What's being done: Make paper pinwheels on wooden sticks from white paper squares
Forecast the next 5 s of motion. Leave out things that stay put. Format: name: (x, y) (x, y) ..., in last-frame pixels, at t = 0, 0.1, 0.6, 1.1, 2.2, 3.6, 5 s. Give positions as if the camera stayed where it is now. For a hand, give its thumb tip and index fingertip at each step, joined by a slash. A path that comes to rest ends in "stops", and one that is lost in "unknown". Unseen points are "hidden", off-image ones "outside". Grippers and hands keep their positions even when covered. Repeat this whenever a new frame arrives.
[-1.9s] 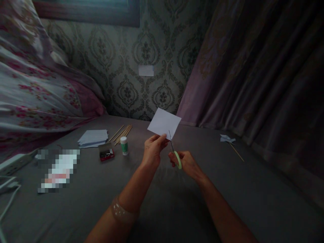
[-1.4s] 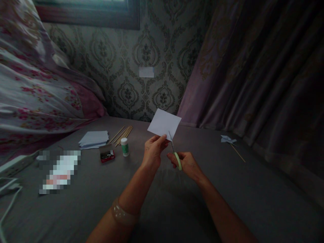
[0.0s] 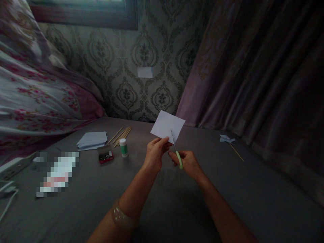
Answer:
white paper square: (168, 126) (168, 127) (167, 127) (167, 127) (167, 128) (161, 126) (180, 139)
scissors with pale green handles: (176, 150) (176, 150) (176, 150) (176, 150) (176, 150) (187, 148) (201, 138)
left hand: (171, 139)/(168, 140) (170, 138)/(167, 140) (169, 138)/(166, 140) (169, 138)/(166, 141) (169, 138)/(165, 140) (161, 136)/(160, 138) (172, 143)/(170, 142)
right hand: (168, 154)/(175, 163) (168, 154)/(175, 163) (168, 154)/(175, 164) (168, 153)/(175, 164) (169, 152)/(175, 165) (180, 150)/(182, 159) (189, 145)/(192, 146)

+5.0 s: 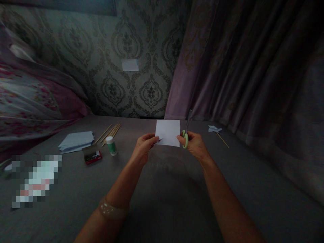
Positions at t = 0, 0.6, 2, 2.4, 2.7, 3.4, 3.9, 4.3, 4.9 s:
white paper square: (168, 133) (154, 125) (155, 126) (155, 126) (155, 126) (147, 124) (166, 134) (168, 136) (163, 125)
scissors with pale green handles: (187, 130) (180, 134) (163, 144) (163, 144) (163, 143) (178, 141) (190, 130) (187, 132) (183, 126)
left hand: (160, 138)/(158, 136) (157, 135)/(150, 139) (159, 134)/(152, 140) (159, 135)/(152, 140) (159, 135)/(152, 140) (149, 133)/(143, 136) (162, 141)/(161, 138) (162, 139)/(160, 138) (163, 136)/(159, 139)
right hand: (176, 137)/(179, 139) (173, 134)/(174, 146) (156, 144)/(160, 157) (157, 144)/(161, 157) (157, 144)/(161, 157) (170, 147)/(175, 154) (180, 133)/(181, 138) (177, 137)/(179, 139) (172, 129)/(174, 132)

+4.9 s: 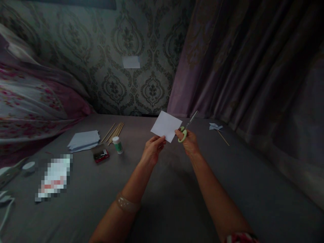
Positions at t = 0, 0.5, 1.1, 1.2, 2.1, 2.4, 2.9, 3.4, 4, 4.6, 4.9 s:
white paper square: (167, 126) (151, 109) (160, 120) (159, 120) (157, 120) (157, 120) (156, 119) (156, 118) (156, 118) (163, 120) (163, 120)
scissors with pale green handles: (186, 127) (165, 140) (167, 140) (166, 140) (165, 141) (165, 141) (165, 140) (165, 141) (165, 141) (169, 138) (169, 138)
left hand: (167, 137)/(163, 139) (153, 120)/(149, 123) (161, 128)/(158, 131) (160, 128)/(158, 131) (159, 128)/(156, 132) (159, 128)/(155, 131) (159, 128)/(155, 131) (158, 127)/(154, 131) (158, 127)/(155, 131) (165, 130)/(162, 134) (165, 130)/(161, 133)
right hand: (175, 131)/(177, 133) (161, 140)/(159, 150) (164, 139)/(164, 153) (163, 139)/(164, 154) (161, 142)/(162, 153) (161, 142)/(163, 153) (159, 142)/(164, 152) (158, 144)/(165, 152) (160, 144)/(165, 152) (162, 140)/(167, 148) (163, 140)/(167, 148)

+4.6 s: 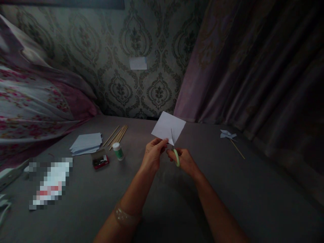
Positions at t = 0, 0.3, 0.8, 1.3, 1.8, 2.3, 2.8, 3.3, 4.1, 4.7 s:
white paper square: (169, 128) (168, 128) (168, 128) (168, 128) (168, 128) (167, 129) (167, 129) (161, 129) (172, 137) (174, 141)
scissors with pale green handles: (174, 148) (174, 149) (174, 148) (174, 148) (174, 148) (173, 148) (173, 147) (172, 153) (199, 136) (195, 138)
left hand: (170, 139)/(166, 143) (169, 139)/(166, 143) (169, 140)/(165, 143) (169, 139)/(165, 142) (168, 139)/(164, 143) (168, 139)/(164, 142) (168, 139)/(164, 142) (163, 138)/(159, 140) (166, 141)/(163, 140) (167, 141)/(165, 139)
right hand: (167, 151)/(171, 159) (167, 151)/(172, 160) (167, 151)/(171, 160) (167, 151)/(171, 160) (167, 151)/(171, 160) (168, 150)/(171, 162) (167, 151)/(171, 161) (165, 158)/(171, 163) (189, 139)/(188, 145) (185, 144)/(187, 147)

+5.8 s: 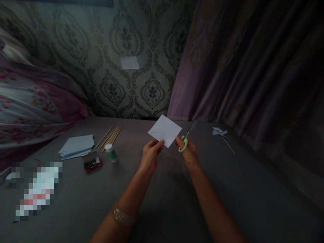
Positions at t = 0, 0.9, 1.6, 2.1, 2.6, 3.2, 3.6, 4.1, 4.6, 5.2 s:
white paper square: (165, 131) (151, 125) (152, 125) (152, 125) (152, 125) (154, 125) (160, 127) stops
scissors with pale green handles: (187, 136) (162, 152) (162, 151) (162, 151) (162, 150) (164, 150) (168, 148) stops
left hand: (166, 141)/(162, 144) (154, 135)/(152, 138) (155, 136)/(153, 139) (155, 136)/(152, 139) (155, 136)/(152, 139) (156, 137)/(153, 141) (162, 139)/(160, 142) stops
right hand: (177, 138)/(178, 145) (156, 154)/(158, 164) (156, 154)/(160, 163) (155, 154)/(160, 164) (155, 154)/(161, 163) (158, 154)/(163, 162) (161, 152)/(166, 159) stops

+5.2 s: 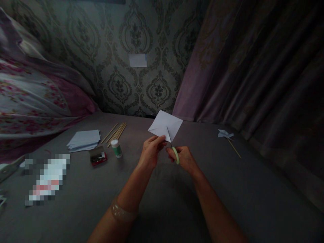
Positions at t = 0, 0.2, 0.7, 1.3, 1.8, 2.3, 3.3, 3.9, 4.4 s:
white paper square: (166, 126) (165, 126) (166, 126) (165, 126) (164, 127) (158, 125) (178, 157) (176, 161) (169, 159)
scissors with pale green handles: (172, 146) (172, 146) (172, 146) (172, 146) (171, 147) (172, 156) (176, 176) (172, 180) (169, 178)
left hand: (168, 137)/(163, 140) (167, 137)/(163, 140) (165, 137)/(164, 139) (167, 137)/(164, 140) (164, 134)/(161, 137) (159, 133)/(152, 137) (178, 168)/(172, 169) (176, 172)/(172, 174) (170, 169)/(167, 169)
right hand: (166, 149)/(170, 159) (165, 149)/(170, 159) (165, 149)/(170, 159) (166, 149)/(170, 159) (165, 150)/(170, 159) (166, 167)/(174, 171) (170, 183)/(178, 186) (170, 183)/(177, 182) (171, 184)/(172, 180)

